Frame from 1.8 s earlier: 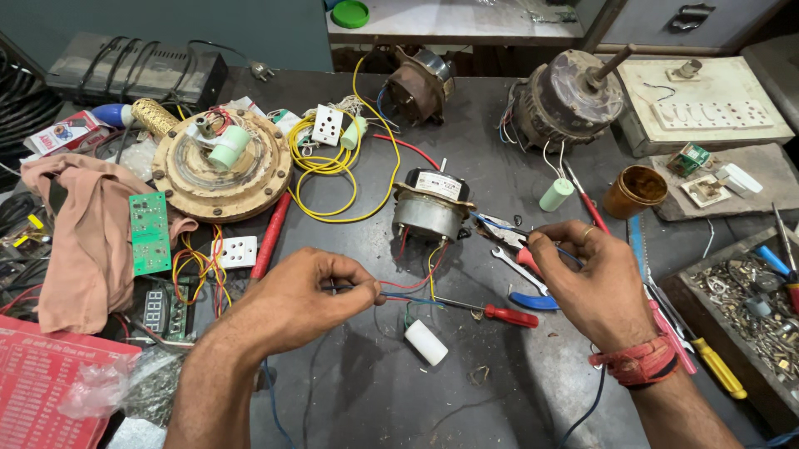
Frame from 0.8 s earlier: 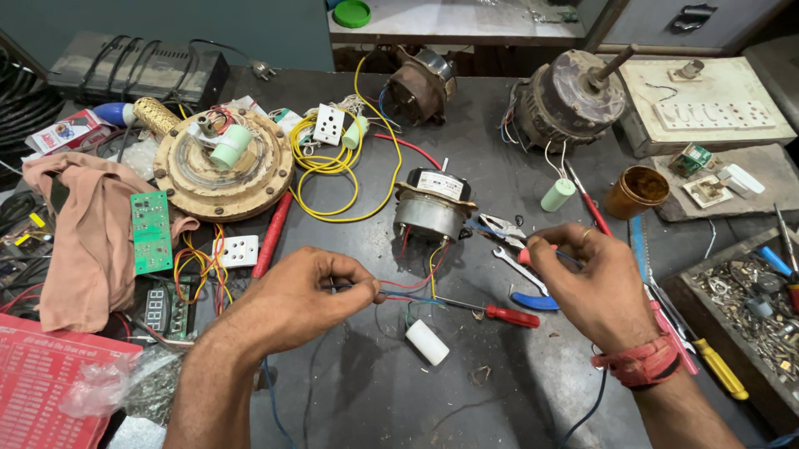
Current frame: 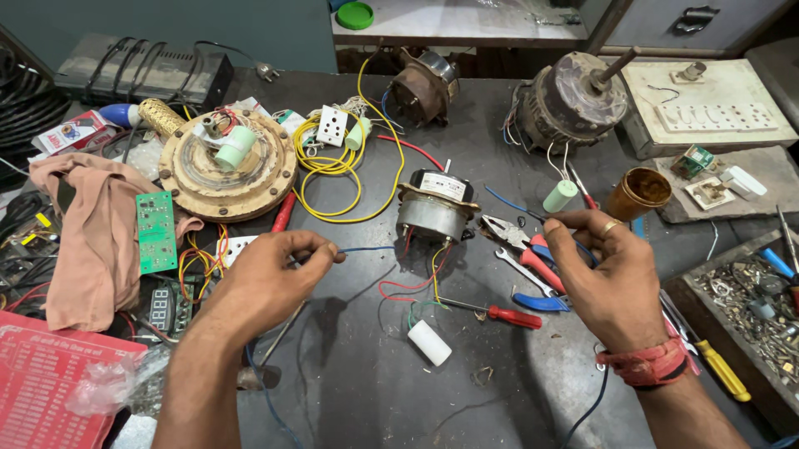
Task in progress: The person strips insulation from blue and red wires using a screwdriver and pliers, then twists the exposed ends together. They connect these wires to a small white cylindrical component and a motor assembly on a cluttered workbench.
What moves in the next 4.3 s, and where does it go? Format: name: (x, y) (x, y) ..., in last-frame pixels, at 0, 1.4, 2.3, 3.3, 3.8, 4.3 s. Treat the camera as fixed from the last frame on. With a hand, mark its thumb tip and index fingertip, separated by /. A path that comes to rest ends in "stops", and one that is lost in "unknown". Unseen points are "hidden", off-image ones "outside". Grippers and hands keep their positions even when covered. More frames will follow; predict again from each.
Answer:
blue test lead wire: (335, 252) (338, 256) (339, 258) (325, 275) (333, 289) (366, 280)
blue test lead wire: (552, 223) (511, 179) (510, 178) stops
left hand: (334, 254)/(328, 263) (337, 257)/(336, 264) (333, 261)/(337, 267) (315, 278)/(323, 292) (330, 292)/(328, 313) (365, 286)/(363, 297)
right hand: (550, 231)/(551, 227) (507, 185)/(508, 177) (507, 185)/(508, 175) stops

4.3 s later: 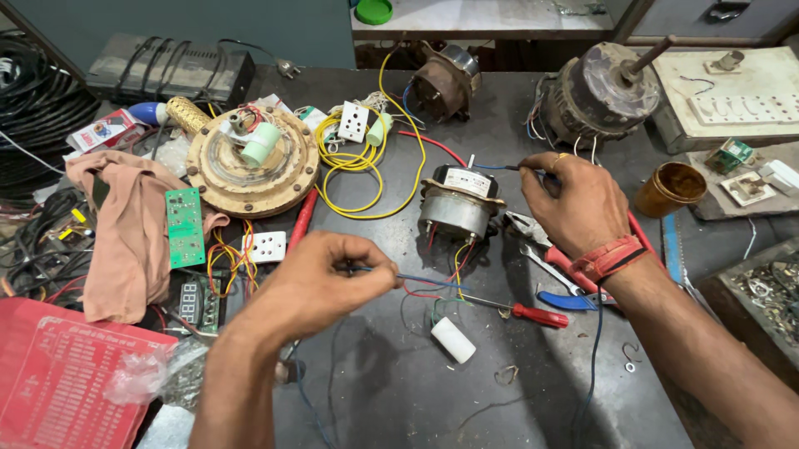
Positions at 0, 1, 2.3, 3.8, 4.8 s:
blue test lead wire: (387, 273) (383, 263) (367, 250) (354, 258) (354, 257)
blue test lead wire: (527, 170) (566, 161) (574, 279) (544, 294) (544, 294)
left hand: (386, 279)/(384, 290) (382, 268)/(381, 281) (363, 255)/(359, 247) (356, 262)/(346, 261) (355, 259)/(343, 258)
right hand: (524, 176)/(526, 167) (558, 167)/(564, 154) (571, 289)/(570, 283) (539, 298)/(547, 298) (537, 298)/(546, 296)

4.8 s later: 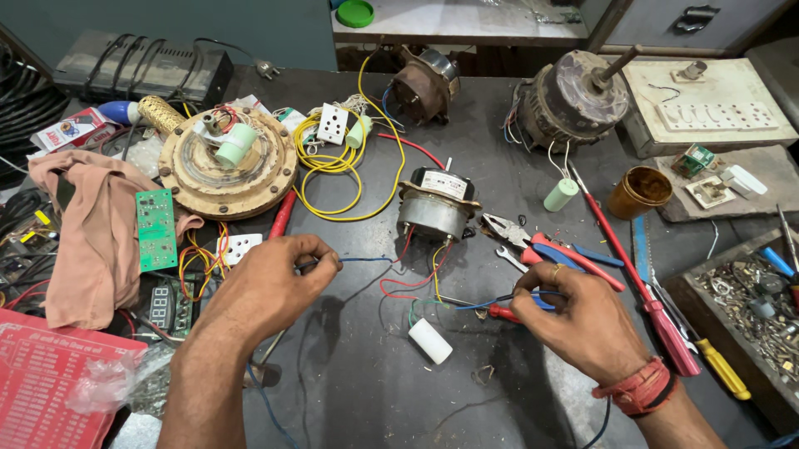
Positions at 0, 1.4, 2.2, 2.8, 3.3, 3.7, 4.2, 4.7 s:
blue test lead wire: (522, 296) (521, 295) (502, 295) stops
right hand: (514, 300)/(524, 298) (516, 302)/(527, 302) (502, 305)/(500, 302) stops

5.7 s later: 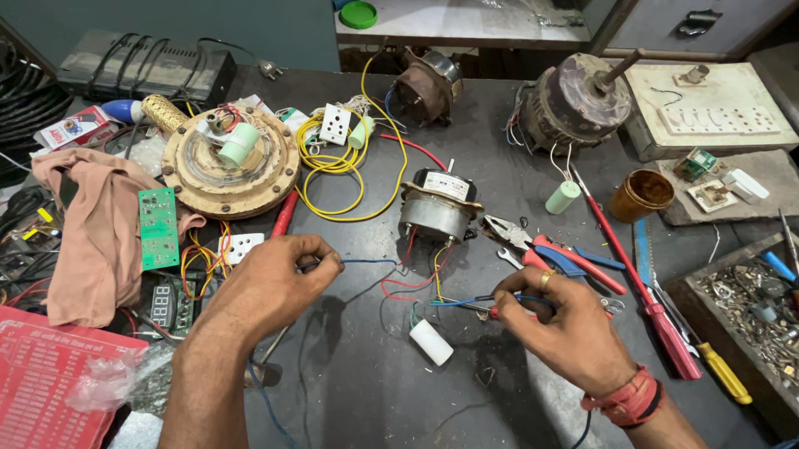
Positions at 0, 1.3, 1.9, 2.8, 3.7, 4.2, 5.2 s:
blue test lead wire: (336, 262) (335, 260) (279, 204) (276, 194) (288, 235) (306, 239) (331, 244)
blue test lead wire: (502, 297) (521, 294) (575, 230) (287, 71) (287, 215) (302, 220) (286, 270)
left hand: (335, 264)/(328, 265) (337, 264)/(328, 265) (288, 206)/(290, 212) (291, 181)/(313, 185) (300, 225)/(276, 205) (324, 249)/(282, 216) (330, 277)/(268, 216)
right hand: (505, 307)/(500, 304) (520, 300)/(526, 295) (577, 239)/(576, 237) (283, 61)/(304, 55) (499, 312)/(507, 305) (486, 315)/(500, 310) (494, 325)/(509, 318)

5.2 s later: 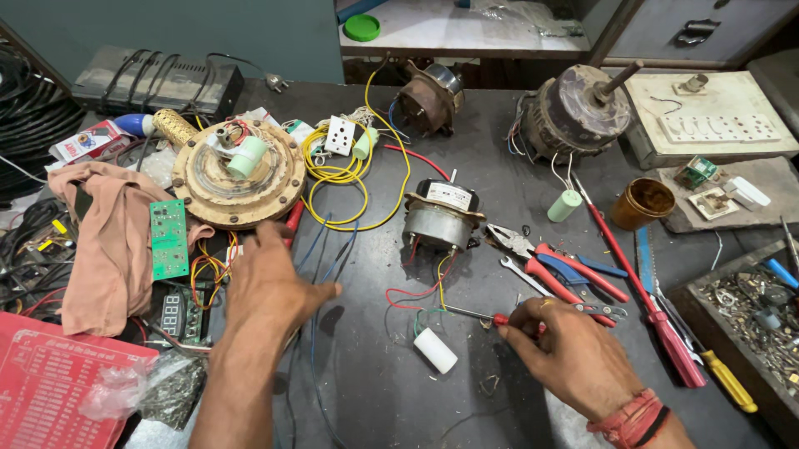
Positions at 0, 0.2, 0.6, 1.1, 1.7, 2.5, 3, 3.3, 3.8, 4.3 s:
small red-handled screwdriver: (498, 319) (499, 321) (516, 317) (489, 355) (456, 317) stops
thin red motor wire: (407, 293) (407, 293) (419, 296) (421, 297) (420, 293) (419, 298) (417, 295) (415, 300) (416, 297) (416, 328)
left hand: (336, 287)/(275, 227) (349, 276)/(334, 262) (406, 312)/(406, 295) (415, 310)/(410, 294) (414, 301)/(409, 292) (410, 309)/(407, 297) (403, 307)/(401, 296) (405, 322)/(397, 314) (417, 321)/(405, 321) (443, 346)/(432, 296)
right hand: (497, 334)/(512, 327) (507, 338)/(515, 306) (513, 335)/(525, 322) (488, 367)/(511, 363) (433, 354)/(447, 326) (437, 357)/(445, 323) (434, 361)/(454, 342) (461, 324)/(458, 311) (452, 330)/(444, 310) (457, 320)/(449, 308)

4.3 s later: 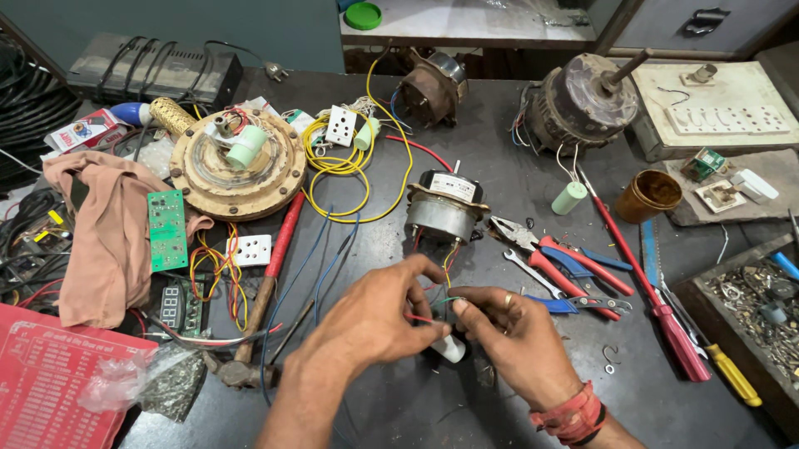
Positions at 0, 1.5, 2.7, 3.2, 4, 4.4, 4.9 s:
white cylindrical capacitor: (447, 345) (438, 341) (428, 332) (426, 330) (423, 329) stops
thin red motor wire: (419, 318) (408, 308) (407, 297) (413, 292) (410, 288) stops
left hand: (447, 336)/(435, 285) (433, 327)/(427, 314) (425, 311)/(417, 303) (424, 308)/(419, 299) (425, 304)/(419, 292) stops
right hand: (461, 310)/(453, 298) (466, 297)/(449, 278) (455, 302)/(450, 290) (454, 309)/(455, 303) (455, 298)/(454, 311) (471, 296)/(463, 289) (450, 318)/(444, 268)

